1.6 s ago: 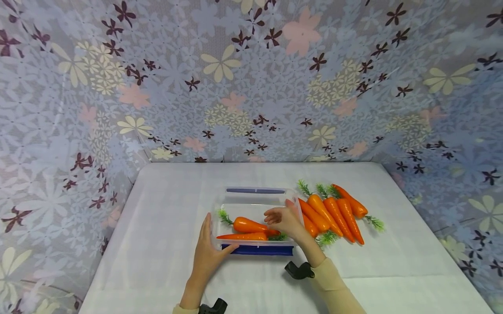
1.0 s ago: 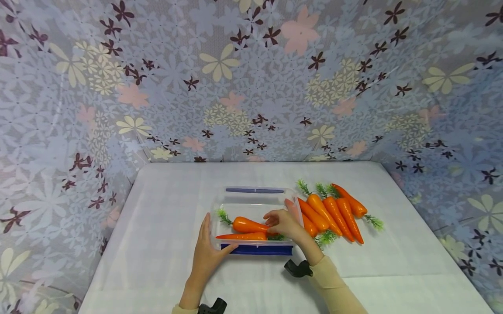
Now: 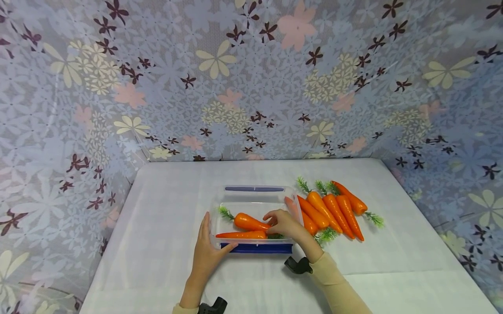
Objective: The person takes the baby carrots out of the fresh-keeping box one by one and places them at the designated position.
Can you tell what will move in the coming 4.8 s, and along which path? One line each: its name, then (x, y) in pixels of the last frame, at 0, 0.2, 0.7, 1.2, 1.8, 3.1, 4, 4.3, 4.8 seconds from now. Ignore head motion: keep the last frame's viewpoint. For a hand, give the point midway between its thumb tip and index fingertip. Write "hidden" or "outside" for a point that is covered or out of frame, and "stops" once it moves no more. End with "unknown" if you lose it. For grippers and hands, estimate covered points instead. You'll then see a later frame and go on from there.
short thick orange carrot with green leaves: (251, 223) (252, 219) (251, 220) (248, 214) (254, 207) (296, 188) (318, 199) (319, 201) (318, 204)
right hand: (270, 225) (270, 226) (270, 225) (270, 216) (277, 214) (317, 200) (335, 208) (337, 211) (336, 213)

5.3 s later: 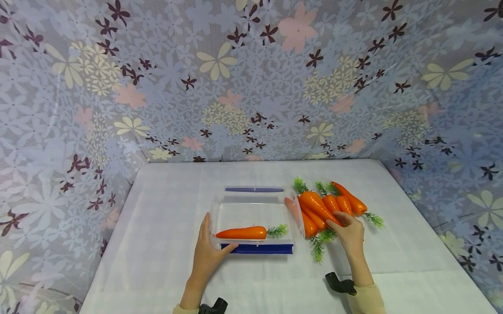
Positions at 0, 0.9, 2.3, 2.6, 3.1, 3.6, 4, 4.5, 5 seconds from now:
long slender orange carrot with green leaves: (245, 233) (245, 233) (245, 233) (245, 233) (246, 232) (246, 231) (246, 233) (249, 228) (250, 212)
right hand: (336, 215) (307, 207) (266, 225) (265, 225) (265, 228) (266, 231) (267, 233) (266, 229) (267, 216)

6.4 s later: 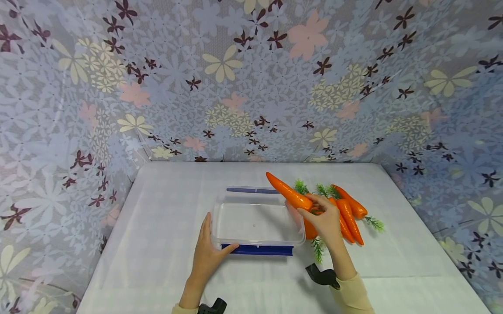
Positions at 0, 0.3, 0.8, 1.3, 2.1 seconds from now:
long slender orange carrot with green leaves: (290, 193) (302, 192) (313, 195) (322, 199) hidden
right hand: (307, 201) (317, 201) (326, 203) (335, 205) unknown

